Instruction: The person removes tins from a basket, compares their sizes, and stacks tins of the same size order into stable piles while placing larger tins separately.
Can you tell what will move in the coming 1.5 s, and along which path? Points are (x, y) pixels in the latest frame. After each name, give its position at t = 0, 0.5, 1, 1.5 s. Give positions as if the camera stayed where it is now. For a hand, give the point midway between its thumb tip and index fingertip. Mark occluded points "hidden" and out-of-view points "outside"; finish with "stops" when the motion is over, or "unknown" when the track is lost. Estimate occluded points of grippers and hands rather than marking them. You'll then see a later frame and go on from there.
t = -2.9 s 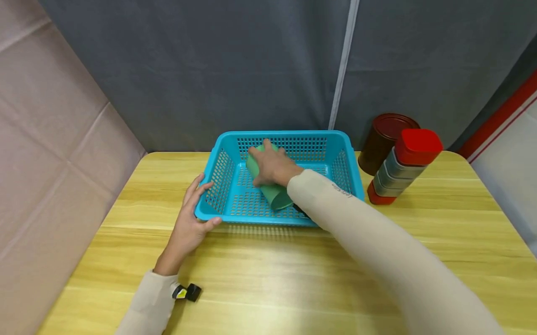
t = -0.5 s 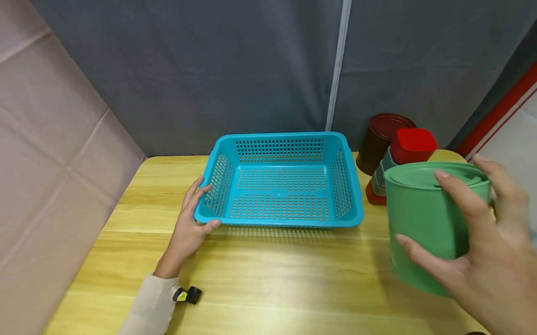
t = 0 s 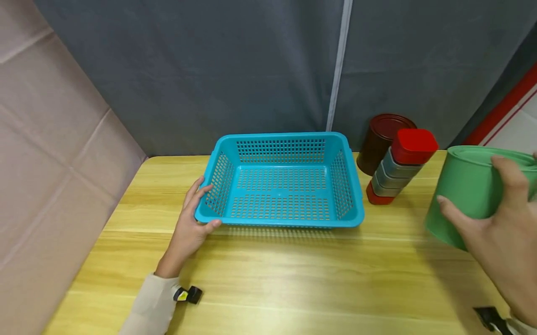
green oval tin: (478, 196) (457, 173) (449, 168) hidden
right hand: (480, 179) (457, 157) (449, 153) unknown

